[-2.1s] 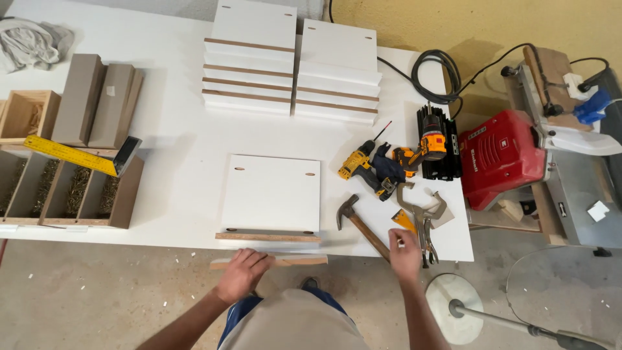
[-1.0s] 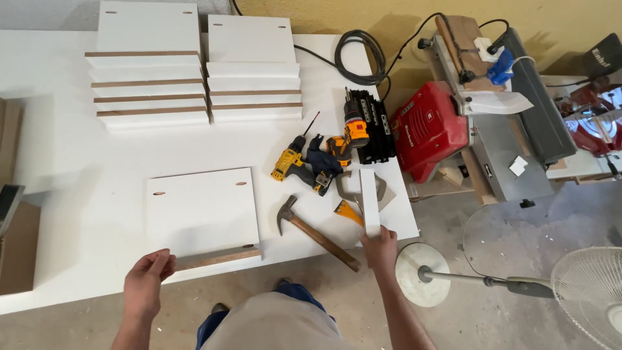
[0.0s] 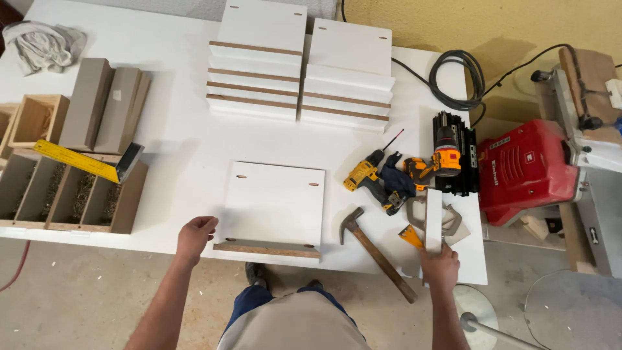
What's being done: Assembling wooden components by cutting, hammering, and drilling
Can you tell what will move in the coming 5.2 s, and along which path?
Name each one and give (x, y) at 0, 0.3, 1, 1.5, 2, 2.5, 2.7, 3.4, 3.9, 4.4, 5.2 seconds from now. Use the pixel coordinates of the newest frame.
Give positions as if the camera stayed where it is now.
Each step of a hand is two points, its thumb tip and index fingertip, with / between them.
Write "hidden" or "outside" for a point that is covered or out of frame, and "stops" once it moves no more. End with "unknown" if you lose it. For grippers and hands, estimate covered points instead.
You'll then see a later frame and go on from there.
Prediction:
narrow white wooden strip: (433, 226) (417, 225) stops
white panel with pocket holes and attached lip: (273, 209) (273, 209) (266, 208) (238, 180) (139, 174) (74, 108) (81, 104) (75, 99) stops
left hand: (217, 221)/(213, 220) (226, 211)/(217, 209) (228, 199)/(224, 200) (174, 176)/(175, 175) (51, 180)/(56, 184) outside/(2, 97) outside/(10, 95) outside (149, 215)/(153, 195) (142, 219)/(144, 200) (285, 305)/(299, 275)
right hand: (422, 250)/(443, 245) (341, 229)/(351, 224) (304, 210)/(313, 213) (287, 175)/(287, 177) (188, 157)/(197, 155) (121, 106)/(140, 108) (130, 106)/(146, 108) (123, 139)/(124, 155) (350, 251)/(363, 235) (365, 250)/(373, 242) (368, 251)/(376, 244)

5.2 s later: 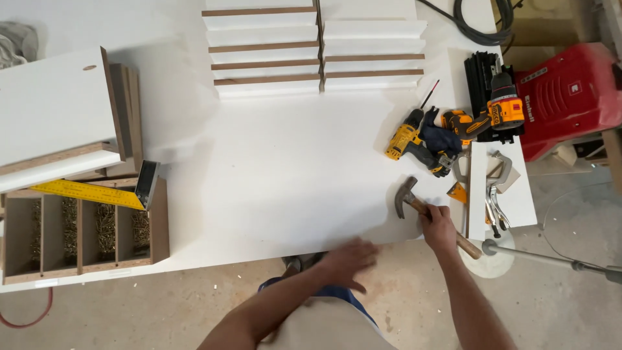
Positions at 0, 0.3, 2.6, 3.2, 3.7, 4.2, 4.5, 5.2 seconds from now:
claw hammer with wooden handle: (433, 216) (433, 220) (153, 119) stops
left hand: (361, 287)/(367, 256) (256, 173)/(234, 147) (232, 257)/(243, 265) outside outside unknown
right hand: (421, 215)/(428, 206) (421, 220)/(428, 209) (245, 221)/(249, 230) outside/(422, 342) outside outside outside outside

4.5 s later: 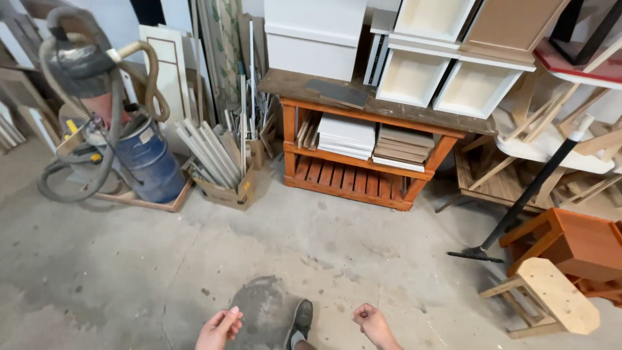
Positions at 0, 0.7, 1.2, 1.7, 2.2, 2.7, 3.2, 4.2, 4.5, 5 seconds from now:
large plain white board: (314, 17) (314, 17) (314, 17) (315, 2) (310, 14) (325, 17) (374, 84) (451, 288) outside outside
left hand: (234, 308)/(241, 320) (251, 118)/(251, 125) (257, 12)/(255, 14) (263, 0)/(260, 5) (260, 9)/(257, 15) (262, 10)/(262, 7) (334, 29)/outside (501, 339)/outside outside outside
right hand: (352, 315)/(356, 318) (331, 118)/(328, 121) (345, 29)/(349, 30) (353, 16)/(360, 18) (360, 25)/(358, 26) (368, 32)/(379, 37) (325, 122)/(342, 133) (352, 326)/(365, 338) outside outside

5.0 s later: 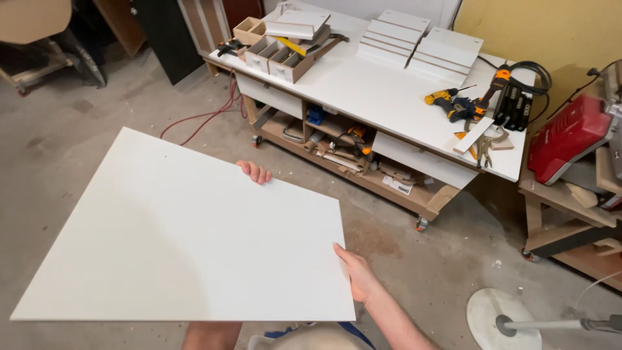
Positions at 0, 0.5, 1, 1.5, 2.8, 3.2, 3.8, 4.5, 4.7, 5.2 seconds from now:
large plain white board: (199, 238) (294, 98) (328, 90) (362, 74) (362, 75) (359, 79) (366, 77) (365, 70) (363, 70) (361, 65)
left hand: (223, 180)/(245, 172) (231, 39)/(275, 44) (283, 65)/(280, 78) (329, 55)/(321, 63) (348, 65)/(339, 68) (342, 69)/(332, 71) (378, 69)/(378, 59) (326, 111)/(329, 89) (325, 108)/(327, 89) (323, 104)/(326, 86)
right hand: (334, 247)/(322, 253) (380, 150)/(373, 160) (395, 109)/(395, 124) (408, 97)/(406, 109) (389, 93)/(386, 108) (388, 94)/(385, 108) (353, 105)/(349, 110) (362, 105)/(377, 95) stops

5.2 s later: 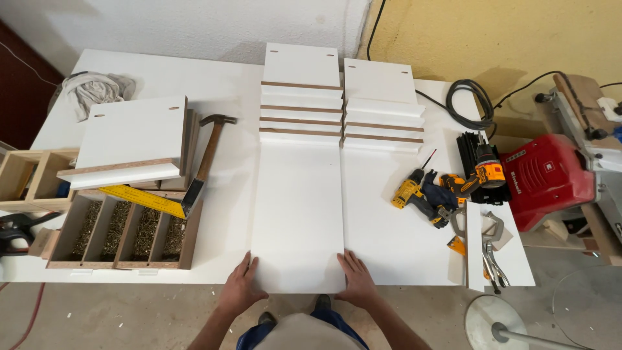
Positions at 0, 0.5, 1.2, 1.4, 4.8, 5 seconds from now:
left hand: (268, 300)/(255, 259) (267, 291)/(255, 252) (251, 289)/(254, 255) (249, 289)/(255, 255) unknown

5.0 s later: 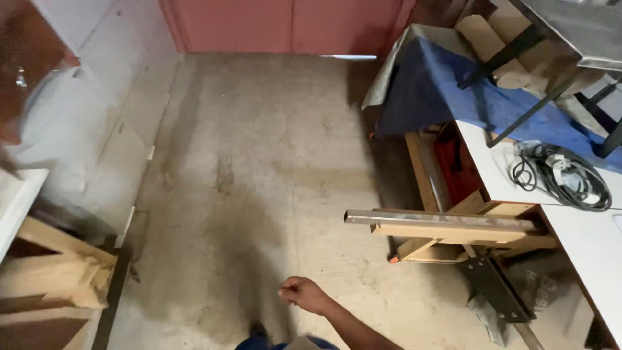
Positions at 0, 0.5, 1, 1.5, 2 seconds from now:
right hand: (281, 295)/(287, 300) (296, 140)/(296, 143) (303, 69)/(303, 72) (339, 61)/(338, 64) (375, 43)/(373, 44)

